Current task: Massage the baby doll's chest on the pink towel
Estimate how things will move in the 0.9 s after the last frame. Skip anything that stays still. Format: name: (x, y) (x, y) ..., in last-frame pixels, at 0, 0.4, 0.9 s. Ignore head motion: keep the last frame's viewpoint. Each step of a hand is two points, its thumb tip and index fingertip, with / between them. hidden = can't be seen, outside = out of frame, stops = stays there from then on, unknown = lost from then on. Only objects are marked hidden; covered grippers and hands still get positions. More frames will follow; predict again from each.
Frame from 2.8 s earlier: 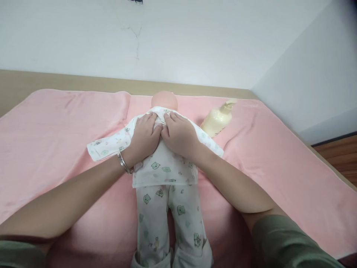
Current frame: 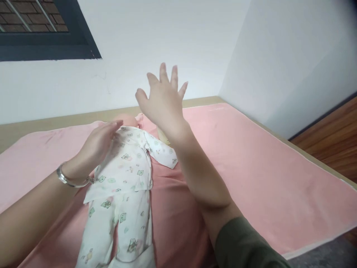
left hand: (116, 126)/(124, 122) (125, 102)/(148, 104) (129, 118)/(145, 118)
right hand: (139, 88)/(143, 79) (134, 103)/(143, 113) (140, 112)/(150, 121)

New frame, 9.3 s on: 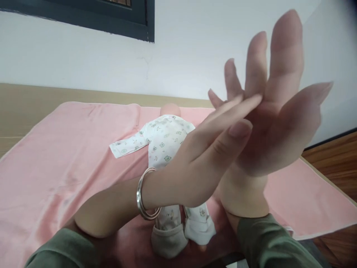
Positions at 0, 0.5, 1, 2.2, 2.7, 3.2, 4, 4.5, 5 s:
baby doll in white patterned pajamas: (169, 156) (169, 156) (169, 156) (173, 144) (175, 146) (175, 153) (173, 161) (171, 153) (168, 140)
left hand: (252, 116)/(292, 113) (117, 55)/(138, 26) (159, 115)/(166, 114) (160, 124)/(165, 124) (160, 125)/(164, 123) (161, 125)/(163, 121) (160, 130)/(162, 126) (160, 131)/(162, 127) (161, 128)/(162, 125)
right hand: (292, 79)/(268, 19) (149, 171)/(118, 110) (167, 123)/(157, 120) (163, 143)/(157, 132) (166, 140)/(168, 126) (169, 129)/(167, 119) (171, 133)/(168, 126) (171, 134)/(167, 126) (172, 131)/(167, 123)

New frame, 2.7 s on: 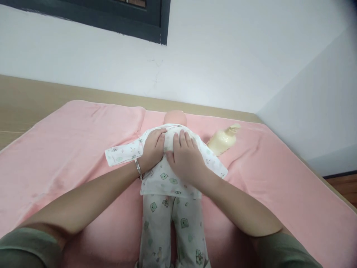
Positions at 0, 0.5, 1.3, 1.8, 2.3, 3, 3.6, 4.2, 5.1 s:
baby doll in white patterned pajamas: (171, 175) (170, 179) (166, 187) (167, 181) (166, 166) (170, 162) stops
left hand: (162, 135)/(167, 132) (164, 135)/(167, 129) (162, 140)/(166, 134) (162, 141)/(165, 136) (163, 137)/(165, 133) (164, 136)/(168, 130) (163, 135)/(164, 127) (168, 144)/(167, 136) (167, 139)/(165, 130)
right hand: (167, 152)/(172, 135) (172, 139)/(172, 127) (173, 144)/(172, 135) (173, 145)/(171, 136) (175, 142)/(170, 133) (171, 143)/(171, 130) (171, 141)/(172, 127) (173, 141)/(181, 129) (172, 149)/(173, 136)

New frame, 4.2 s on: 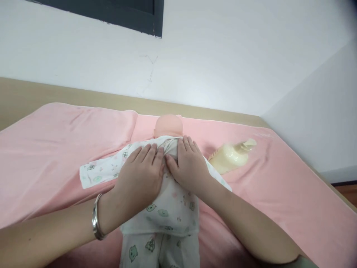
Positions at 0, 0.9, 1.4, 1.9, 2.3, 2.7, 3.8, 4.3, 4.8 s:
left hand: (162, 161)/(162, 148) (161, 154)/(160, 140) (160, 153)/(161, 140) (162, 154)/(162, 141) (162, 167)/(166, 149) (162, 156)/(160, 140) (165, 174)/(169, 153) (159, 153)/(158, 139) (160, 154)/(160, 140)
right hand: (169, 155)/(179, 139) (166, 167)/(169, 149) (166, 158)/(169, 140) (167, 158)/(168, 140) (167, 160)/(168, 141) (165, 173)/(164, 155) (173, 151)/(177, 139) (168, 170)/(170, 158) (171, 154)/(175, 138)

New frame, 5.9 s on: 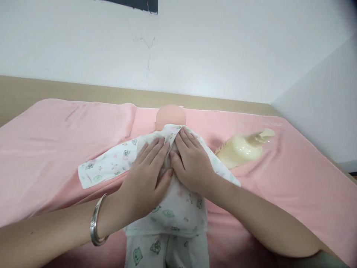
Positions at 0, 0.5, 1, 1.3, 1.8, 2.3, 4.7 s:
left hand: (168, 165)/(169, 142) (161, 149)/(161, 132) (165, 160)/(169, 141) (158, 147)/(165, 132) (157, 148)/(166, 135) (157, 148)/(166, 136) (238, 111)/(263, 126)
right hand: (172, 151)/(173, 134) (165, 168)/(165, 143) (168, 159)/(171, 136) (161, 184)/(158, 152) (165, 175)/(156, 147) (164, 174)/(157, 148) (227, 118)/(225, 138)

